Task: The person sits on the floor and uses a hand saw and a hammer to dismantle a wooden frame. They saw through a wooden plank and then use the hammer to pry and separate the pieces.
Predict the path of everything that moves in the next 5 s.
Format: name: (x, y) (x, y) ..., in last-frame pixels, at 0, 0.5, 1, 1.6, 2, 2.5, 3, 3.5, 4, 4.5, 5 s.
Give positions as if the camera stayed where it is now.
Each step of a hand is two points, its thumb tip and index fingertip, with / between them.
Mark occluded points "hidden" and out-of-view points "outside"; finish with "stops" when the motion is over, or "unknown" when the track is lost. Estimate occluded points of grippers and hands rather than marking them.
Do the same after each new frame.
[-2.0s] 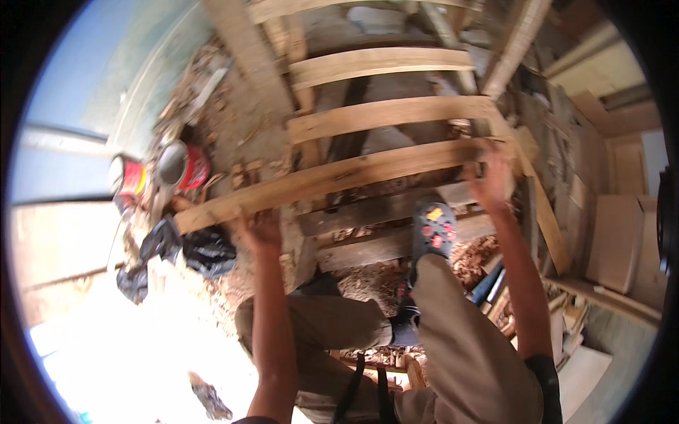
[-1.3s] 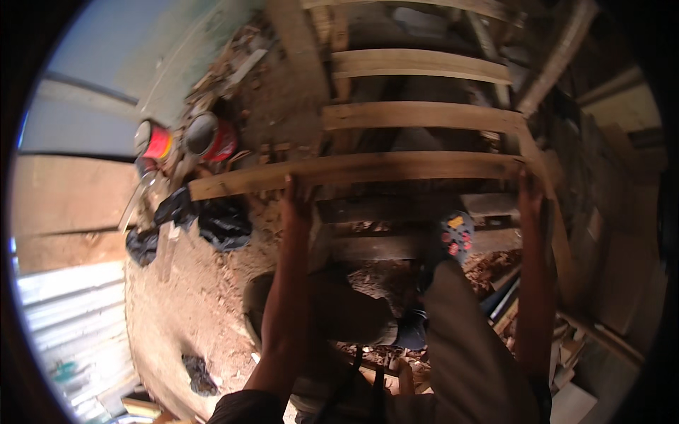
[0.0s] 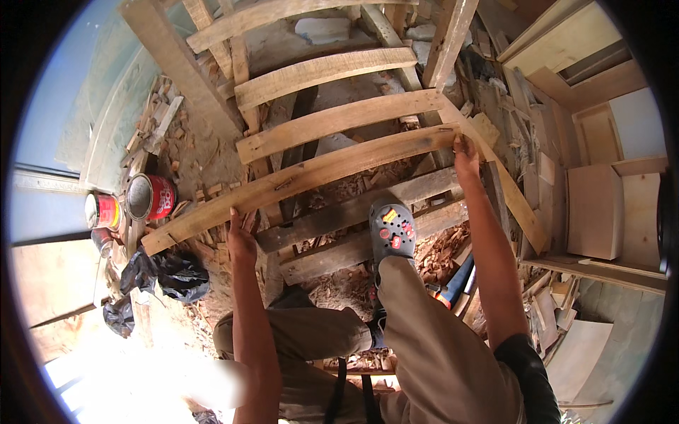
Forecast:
long wooden plank: (302, 176) (291, 182) (290, 182) (290, 180) (290, 180) (288, 182) (286, 182) (287, 183) (280, 183) (294, 164) (284, 160)
left hand: (232, 209)/(238, 204) (243, 204)/(247, 202) (246, 203)/(250, 202) (247, 203)/(251, 202) (245, 201)/(250, 201) (241, 204)/(249, 202) (231, 208)/(249, 201) (233, 209)/(245, 208) (230, 213)/(245, 215) (250, 230)/(258, 224) (236, 294)/(241, 285)
right hand: (456, 135)/(460, 133) (451, 137)/(463, 133) (454, 138)/(463, 130) (454, 137)/(461, 131) (453, 137)/(459, 131) (455, 139)/(463, 134) (456, 138)/(462, 131) (455, 138)/(465, 129) (448, 140)/(462, 135) (464, 271)/(461, 275) (426, 303)/(436, 297)

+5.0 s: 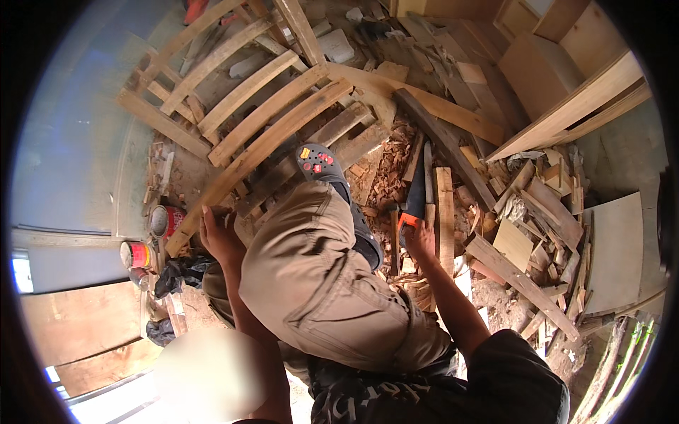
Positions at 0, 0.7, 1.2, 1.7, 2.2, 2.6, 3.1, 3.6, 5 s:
long wooden plank: (250, 157) (250, 157) (250, 157) (250, 157) (250, 157) (253, 173) (226, 209) (207, 223) (234, 238)
hand saw with orange handle: (415, 197) (415, 197) (419, 205) (475, 194) (285, 214) (304, 198) (284, 205) (252, 222) (244, 243)
left hand: (209, 208)/(214, 208) (116, 280)/(125, 275) (160, 272)/(170, 262) (169, 263)/(184, 256) (233, 212)/(212, 205) (241, 201)/(230, 183) (220, 242)/(200, 233) (236, 294)/(218, 295) (243, 271)/(233, 269)
right hand: (406, 229)/(416, 221) (394, 240)/(406, 228) (404, 245)/(409, 222) (472, 206)/(475, 191) (324, 246)/(331, 223) (338, 229)/(342, 214) (323, 237)/(325, 211) (288, 256)/(285, 228) (281, 259)/(278, 238)

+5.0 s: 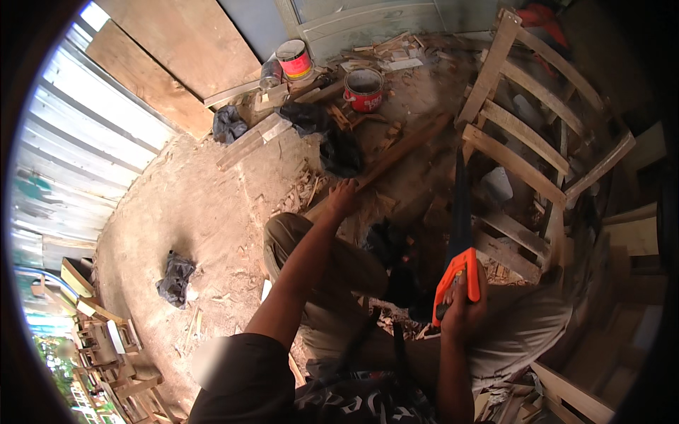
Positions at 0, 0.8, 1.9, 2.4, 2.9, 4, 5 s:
hand saw with orange handle: (460, 233) (465, 245) (455, 248) (434, 239) (433, 227) (424, 228) (451, 203)
left hand: (360, 198)/(354, 185) (356, 154)/(355, 148) (409, 166)/(419, 178) (434, 169)/(427, 174) (432, 181)/(430, 180) (425, 200)/(435, 184) (430, 193)/(432, 179)
right hand: (463, 278)/(472, 261) (463, 286)/(456, 288) (433, 292)/(433, 293) (411, 281)/(414, 279) (410, 261)/(409, 264) (408, 264)/(410, 263) (426, 234)/(423, 245)

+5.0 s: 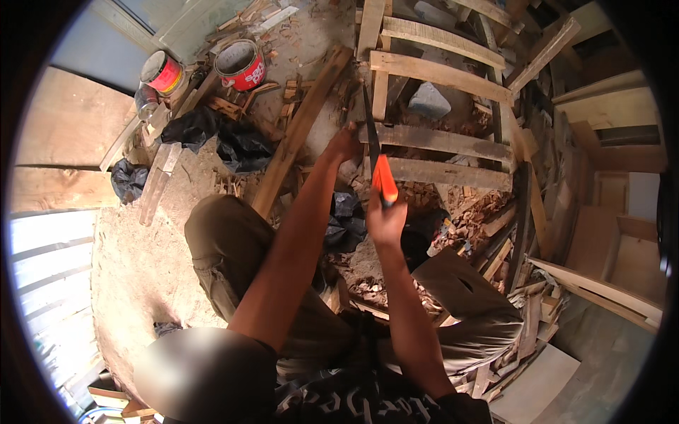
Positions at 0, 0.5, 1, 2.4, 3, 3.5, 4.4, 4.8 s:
hand saw with orange handle: (376, 148) (351, 170) (369, 153) (358, 166) (359, 163) (360, 160) (356, 168) (354, 167)
left hand: (347, 141)/(343, 124) (336, 145)/(335, 127) (335, 141)/(344, 126) (349, 144)/(348, 127) (390, 122)/(383, 118) (332, 135)/(318, 120) (279, 121)/(270, 107) (278, 119)/(268, 110)
right hand: (363, 197)/(366, 208) (352, 213)/(353, 219) (359, 197)/(360, 198) (355, 217)/(357, 221) (355, 227)/(353, 230) (362, 208)/(363, 219) (355, 217)/(357, 221) (353, 215)/(354, 220)

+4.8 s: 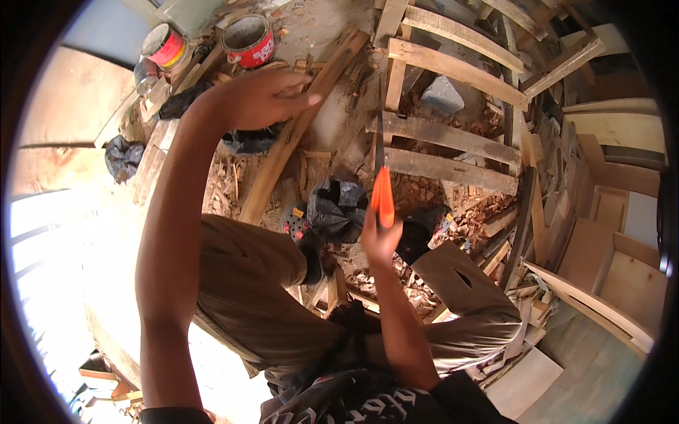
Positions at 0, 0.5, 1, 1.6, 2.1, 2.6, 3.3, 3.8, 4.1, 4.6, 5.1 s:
hand saw with orange handle: (380, 159) (383, 197) (386, 181) (406, 176) (388, 175) (384, 168) (388, 129) (384, 169) (386, 140) (390, 190) (402, 208)
left hand: (316, 100)/(303, 89) (304, 95)/(292, 85) (315, 95)/(298, 90) (373, 114)/(370, 97) (374, 116)/(375, 107) (372, 114)/(373, 109) (375, 118)/(376, 113) (374, 114)/(373, 112) (366, 101)/(364, 112) (366, 106)/(369, 123) (375, 110)/(372, 120)
right hand: (372, 208)/(372, 213) (377, 237)/(376, 236) (381, 223)/(381, 228) (396, 229)/(394, 235) (377, 231)/(378, 228) (377, 217)/(377, 221) (380, 181)/(380, 190) (379, 217)/(382, 209) (377, 194)/(379, 193) (378, 243)/(377, 244) (394, 267)/(391, 271)

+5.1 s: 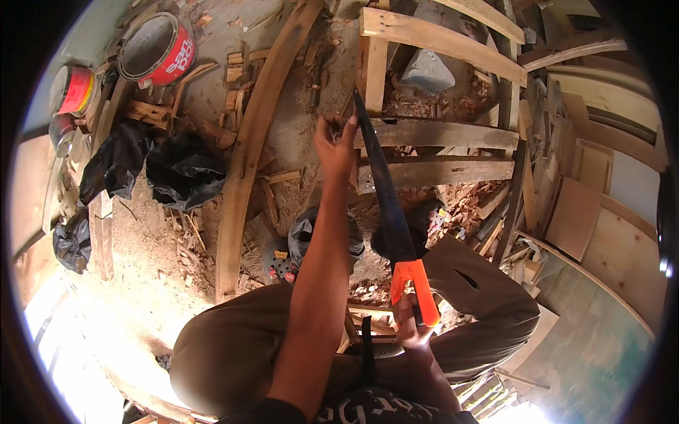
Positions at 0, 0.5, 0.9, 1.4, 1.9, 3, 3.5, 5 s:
hand saw with orange handle: (397, 233) (419, 239) (393, 235) (442, 224) (436, 233) (464, 206) (469, 222) (436, 186)
black plastic bag: (306, 233) (306, 233) (306, 233) (306, 233) (306, 233) (321, 224) (320, 219) (331, 251)
left hand: (348, 113)/(344, 125) (343, 116)/(337, 124) (346, 115)/(342, 117) (349, 119)/(336, 110) (342, 113)/(329, 105) (320, 228)/(315, 218) (317, 230)/(310, 217) (337, 229)/(332, 218)
right hand: (399, 303)/(397, 308) (395, 314)/(395, 307) (387, 297)/(386, 308) (417, 278)/(415, 278) (416, 286)/(415, 289) (419, 234)/(434, 225) (424, 249)/(432, 242) (431, 226)/(435, 221)

